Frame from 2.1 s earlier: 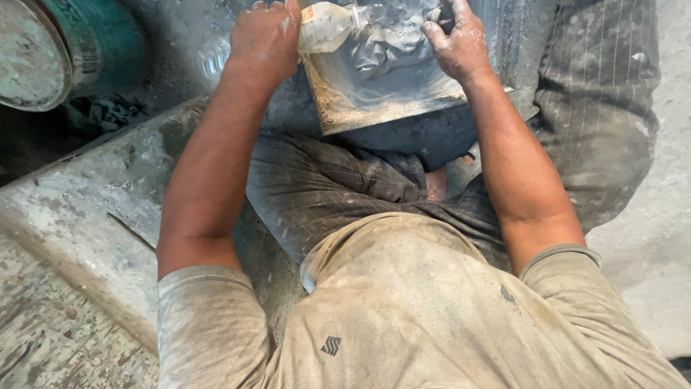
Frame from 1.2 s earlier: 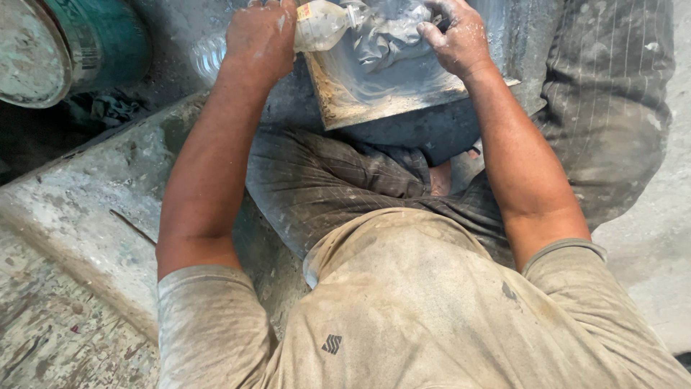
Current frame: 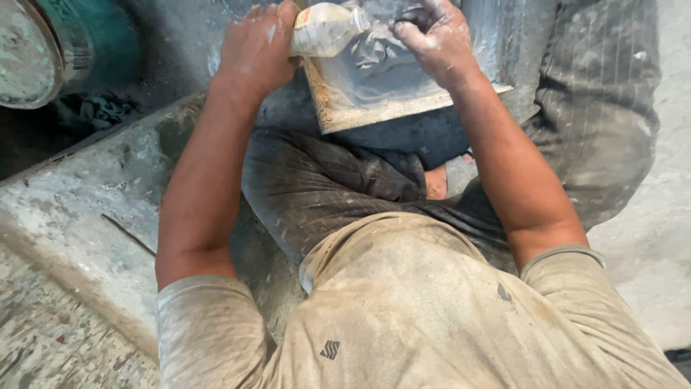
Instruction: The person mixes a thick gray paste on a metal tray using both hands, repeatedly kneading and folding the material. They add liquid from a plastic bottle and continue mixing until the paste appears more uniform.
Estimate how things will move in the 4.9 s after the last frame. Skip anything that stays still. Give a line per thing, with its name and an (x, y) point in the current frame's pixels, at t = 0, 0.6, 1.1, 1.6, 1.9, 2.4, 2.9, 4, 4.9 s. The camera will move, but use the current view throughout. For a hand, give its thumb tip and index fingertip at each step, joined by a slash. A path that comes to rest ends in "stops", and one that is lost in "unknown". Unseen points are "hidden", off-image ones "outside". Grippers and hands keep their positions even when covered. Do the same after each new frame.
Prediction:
clear plastic bottle: (300, 33) (296, 31) (295, 36) (297, 33) (316, 28) (340, 20) (189, 8) (139, 17) (139, 17)
lump of gray paste: (383, 48) (383, 48) (383, 48) (383, 48) (383, 48) (383, 48) (383, 48) (387, 21) (416, 18)
white bottle cap: hidden hidden hidden hidden hidden outside hidden (78, 11) (78, 11)
left hand: (298, 54)/(293, 14) (292, 51)/(284, 17) (281, 42)/(279, 20) (290, 54)/(285, 10) (319, 57)/(309, 2) (348, 53)/outside (234, 13)/outside (342, 70)/(356, 43) (349, 58)/(351, 35)
right hand: (397, 28)/(398, 9) (505, 8)/outside (473, 20)/outside (457, 25)/(458, 9) (414, 15)/outside outside outside outside (353, 38)/outside

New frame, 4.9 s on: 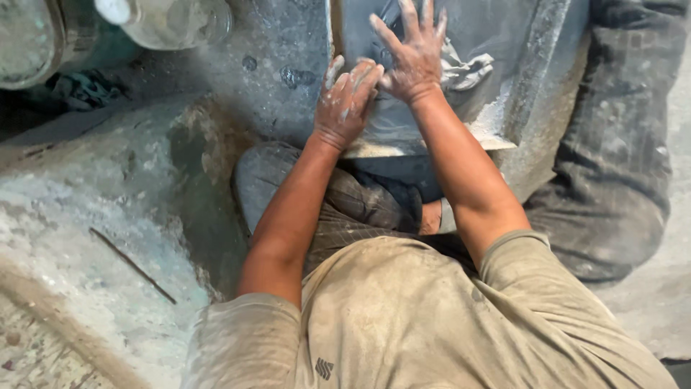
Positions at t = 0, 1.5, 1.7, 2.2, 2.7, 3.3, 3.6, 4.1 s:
lump of gray paste: (448, 67) (425, 51) (439, 50) (449, 56) (447, 54) (446, 52) (453, 49) (445, 36)
left hand: (371, 87)/(379, 66) (363, 88)/(354, 55) (366, 80)/(359, 45) (372, 87)/(370, 59) (376, 94)/(364, 52) (383, 55)/(363, 9) (371, 69)/(355, 35) (364, 78)/(348, 41)
right hand: (373, 64)/(376, 24) outside (357, 73)/(354, 46) (399, 68)/(420, 32) unknown

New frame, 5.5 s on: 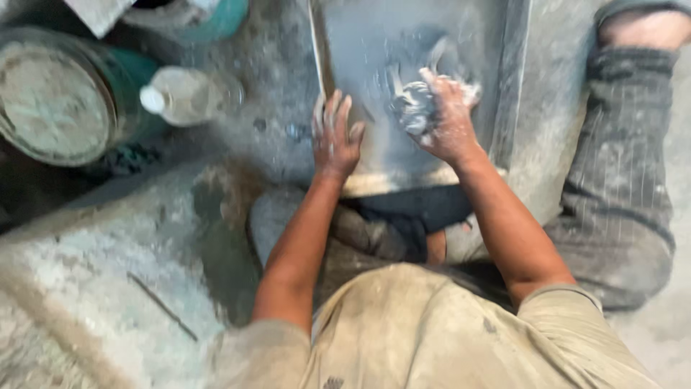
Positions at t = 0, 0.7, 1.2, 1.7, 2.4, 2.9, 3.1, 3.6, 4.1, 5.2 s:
lump of gray paste: (430, 99) (439, 80) (447, 99) (449, 71) (449, 89) (440, 76) (439, 87) (443, 73) (449, 69) (439, 93)
right hand: (404, 109)/(412, 78) (334, 54)/(348, 34) (433, 135)/(427, 124) (371, 54)/(377, 26) (412, 121)/(415, 98) (351, 77)/(353, 50) (368, 132)/(364, 105) (426, 124)/(428, 99) (377, 36)/(373, 25) (366, 85)/(371, 64)

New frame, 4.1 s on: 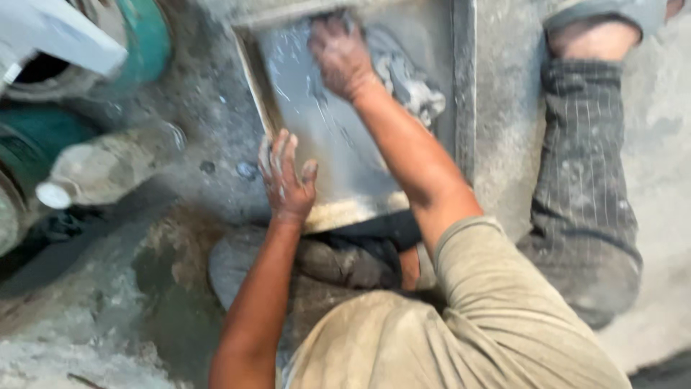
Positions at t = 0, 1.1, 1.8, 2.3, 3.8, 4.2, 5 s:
lump of gray paste: (402, 81) (394, 108) (397, 101) (389, 101) hidden (364, 111) (367, 122)
left hand: (315, 161)/(293, 138) (318, 164)/(297, 137) (320, 146)/(294, 117) (322, 151)/(295, 123) (316, 167)/(295, 136) (312, 161)/(288, 123) (319, 160)/(295, 132)
right hand: (322, 52)/(317, 41) (317, 106)/(320, 83) (373, 141)/(356, 129) (294, 101)/(287, 88) unknown

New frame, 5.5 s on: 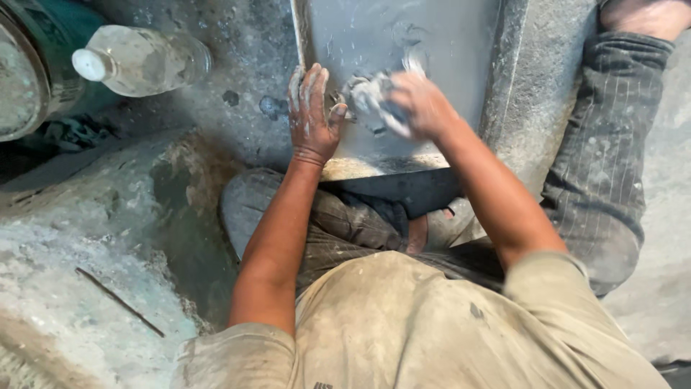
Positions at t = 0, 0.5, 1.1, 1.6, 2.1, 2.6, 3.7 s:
lump of gray paste: (383, 95) (370, 85) (390, 98) (411, 66) (409, 71) (398, 103) (413, 77)
left hand: (346, 104)/(324, 70) (344, 116)/(323, 81) (343, 86)/(318, 46) (340, 89)/(316, 49) (328, 81)/(299, 41) (333, 72)/(317, 56) (335, 69)/(305, 32)
right hand: (379, 108)/(381, 94) (330, 24)/outside (356, 128)/(343, 115) (350, 43)/(363, 4) (306, 77)/(302, 54) (348, 140)/(342, 133) (433, 7)/(448, 7)

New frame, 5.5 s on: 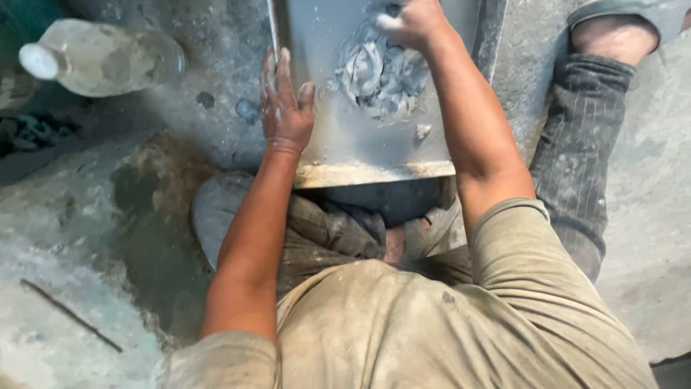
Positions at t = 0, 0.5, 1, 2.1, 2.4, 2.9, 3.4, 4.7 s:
lump of gray paste: hidden (387, 76) (384, 61) (381, 44) (387, 53) (388, 58) (388, 45) (393, 59)
left hand: (313, 78)/(282, 44) (316, 75)/(284, 40) (313, 86)/(284, 51) (313, 78)/(280, 42) (307, 83)/(276, 48) (312, 78)/(279, 42) (312, 84)/(277, 47) (319, 70)/(280, 30)

